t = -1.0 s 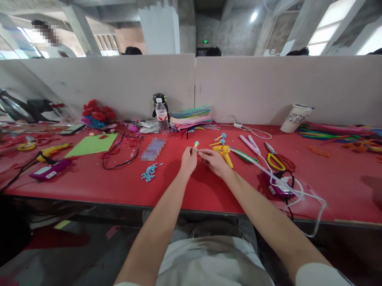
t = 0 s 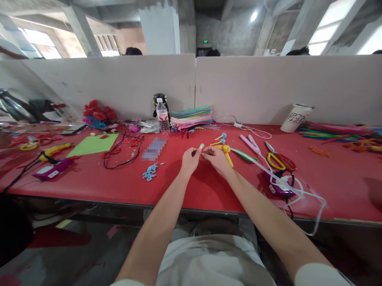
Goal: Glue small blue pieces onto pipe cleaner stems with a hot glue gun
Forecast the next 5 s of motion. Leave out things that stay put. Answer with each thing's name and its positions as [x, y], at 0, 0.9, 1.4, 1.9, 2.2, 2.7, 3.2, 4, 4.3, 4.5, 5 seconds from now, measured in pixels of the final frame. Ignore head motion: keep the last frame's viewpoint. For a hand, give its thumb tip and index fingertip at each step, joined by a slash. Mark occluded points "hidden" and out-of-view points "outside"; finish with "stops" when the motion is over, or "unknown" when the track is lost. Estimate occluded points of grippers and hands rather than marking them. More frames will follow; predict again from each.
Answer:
yellow pipe cleaner stem with blue tip: [201, 147] [202, 147] [200, 147] [202, 148] [203, 148] [204, 149] [204, 149] [202, 148] [200, 153] [200, 157] [200, 158]
left hand: [201, 148]/[201, 154] [201, 148]/[200, 155] [201, 147]/[200, 154] [202, 149]/[200, 155] [203, 150]/[200, 156] [203, 151]/[200, 157] [204, 151]/[200, 157] [202, 149]/[197, 156] [197, 155]/[192, 158] [198, 157]/[192, 160] [199, 158]/[192, 162]
right hand: [202, 155]/[205, 152] [202, 152]/[203, 154] [205, 151]/[205, 154] [207, 149]/[207, 152] [207, 149]/[207, 153] [208, 148]/[208, 153] [208, 148]/[209, 151] [208, 148]/[206, 147] [205, 153]/[201, 152] [203, 155]/[201, 155] [203, 158]/[202, 156]

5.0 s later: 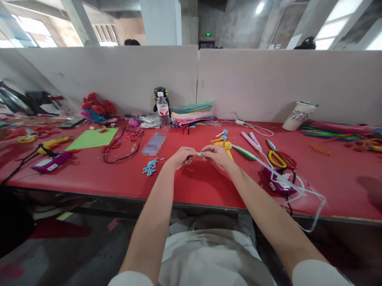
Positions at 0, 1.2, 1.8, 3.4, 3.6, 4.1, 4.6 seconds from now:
yellow pipe cleaner stem with blue tip: [201, 154] [201, 155] [202, 155] [192, 146] [193, 147] stops
yellow hot glue gun: [227, 146] [227, 146] [227, 146] [221, 147] [216, 144] [215, 149] [215, 150]
left hand: [200, 154]/[193, 158] [199, 154]/[192, 158] [200, 155]/[194, 158] [192, 146]/[191, 153] [191, 148]/[190, 154] [195, 148]/[191, 155] [195, 148]/[191, 155]
right hand: [203, 154]/[202, 152] [205, 152]/[202, 152] [204, 154]/[202, 152] [216, 156]/[221, 155] [209, 151]/[210, 153] [208, 153]/[211, 161] [208, 154]/[213, 162]

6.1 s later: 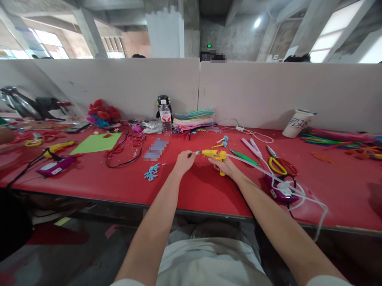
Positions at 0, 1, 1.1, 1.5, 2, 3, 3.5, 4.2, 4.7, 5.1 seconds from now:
yellow pipe cleaner stem with blue tip: [198, 153] [197, 150] [197, 150] [196, 147] [206, 138] [205, 137] [197, 147] [200, 150] stops
yellow hot glue gun: [216, 155] [225, 152] stops
left hand: [196, 153]/[193, 160] [196, 150]/[195, 157] [195, 149]/[195, 156] [195, 148]/[194, 156] [203, 138]/[203, 147] [201, 139]/[202, 147] [196, 149]/[197, 155] [199, 150]/[199, 158] stops
right hand: [209, 159]/[213, 164] [218, 158]/[222, 156] [219, 160]/[225, 159] [225, 167]/[233, 170] [166, 170]/[168, 169] unknown

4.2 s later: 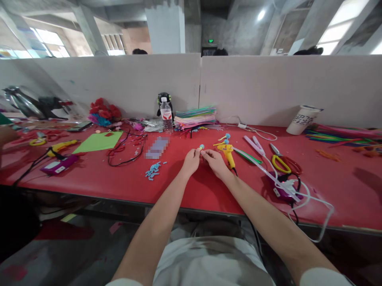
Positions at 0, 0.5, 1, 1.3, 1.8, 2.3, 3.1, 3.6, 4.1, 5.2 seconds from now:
yellow pipe cleaner stem with blue tip: [201, 148] [202, 148] [203, 150] [204, 151] [205, 151] stops
left hand: [201, 148]/[200, 156] [202, 149]/[199, 157] [203, 150]/[200, 157] [203, 152]/[201, 158] [205, 152]/[202, 159] stops
right hand: [202, 152]/[202, 156] [202, 154]/[202, 157] [209, 150]/[209, 153] [209, 149]/[209, 153] [208, 150]/[209, 152] [210, 149]/[211, 151] [208, 152]/[209, 151] [210, 151]/[208, 153] stops

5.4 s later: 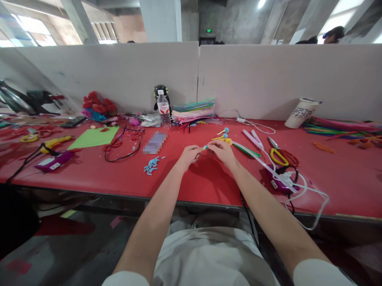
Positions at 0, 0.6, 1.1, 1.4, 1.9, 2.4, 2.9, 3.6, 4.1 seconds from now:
yellow pipe cleaner stem with blue tip: [205, 148] [203, 145] [200, 144] stops
yellow hot glue gun: [227, 141] [226, 141] [223, 143] [221, 144] stops
left hand: [205, 149]/[199, 154] [203, 146]/[200, 153] [199, 145]/[199, 152] stops
right hand: [209, 146]/[208, 147] [215, 147]/[214, 151] unknown

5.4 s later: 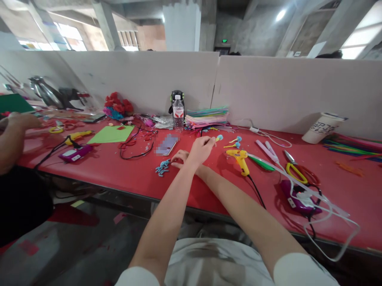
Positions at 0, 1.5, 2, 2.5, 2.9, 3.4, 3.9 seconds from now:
yellow pipe cleaner stem with blue tip: [220, 138] [224, 140] [224, 140] [208, 130] [213, 146] [216, 149] [218, 148]
small blue piece: hidden hidden [163, 161] [193, 158] [218, 156] [216, 156] hidden
left hand: [215, 138]/[214, 147] [220, 140]/[219, 150] [221, 141]/[220, 151] [205, 132]/[206, 140] [210, 146]/[210, 153] [214, 150]/[211, 158] [218, 148]/[214, 158]

